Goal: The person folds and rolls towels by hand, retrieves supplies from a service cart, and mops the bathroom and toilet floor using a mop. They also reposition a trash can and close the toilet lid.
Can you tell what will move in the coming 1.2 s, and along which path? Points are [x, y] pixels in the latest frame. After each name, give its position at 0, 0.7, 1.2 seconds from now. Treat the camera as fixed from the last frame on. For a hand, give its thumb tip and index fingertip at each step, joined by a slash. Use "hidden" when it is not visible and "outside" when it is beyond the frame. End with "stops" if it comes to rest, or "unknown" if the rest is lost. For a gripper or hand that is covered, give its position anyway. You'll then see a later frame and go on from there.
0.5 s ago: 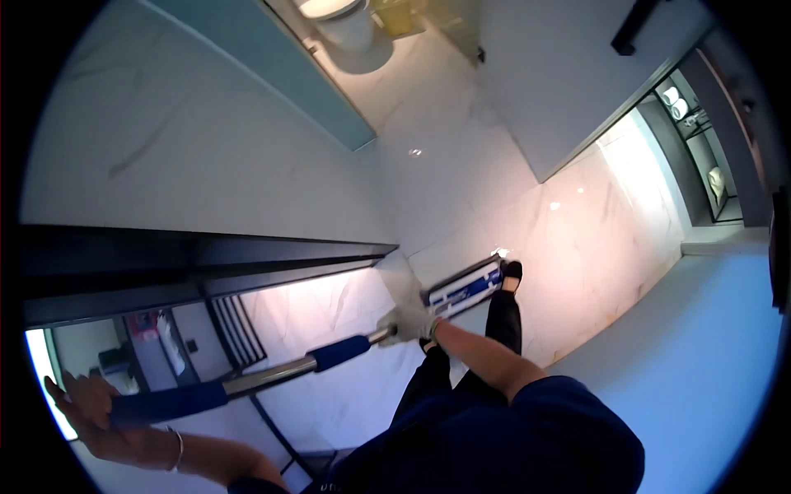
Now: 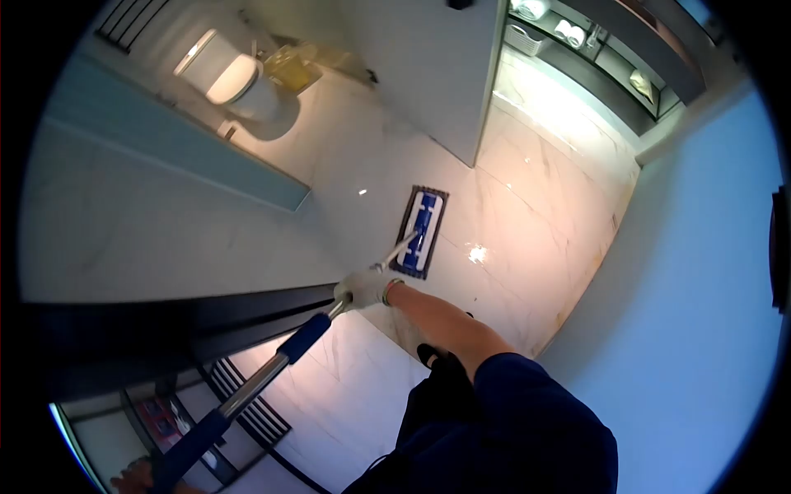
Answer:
flat mop with blue and silver handle: [324, 320] [368, 332] [437, 360]
left hand: [115, 478]/[131, 486] [48, 284]/[64, 283] [73, 404]/[92, 399]
right hand: [343, 311]/[340, 309] [437, 297]/[436, 293] [477, 304]/[474, 296]

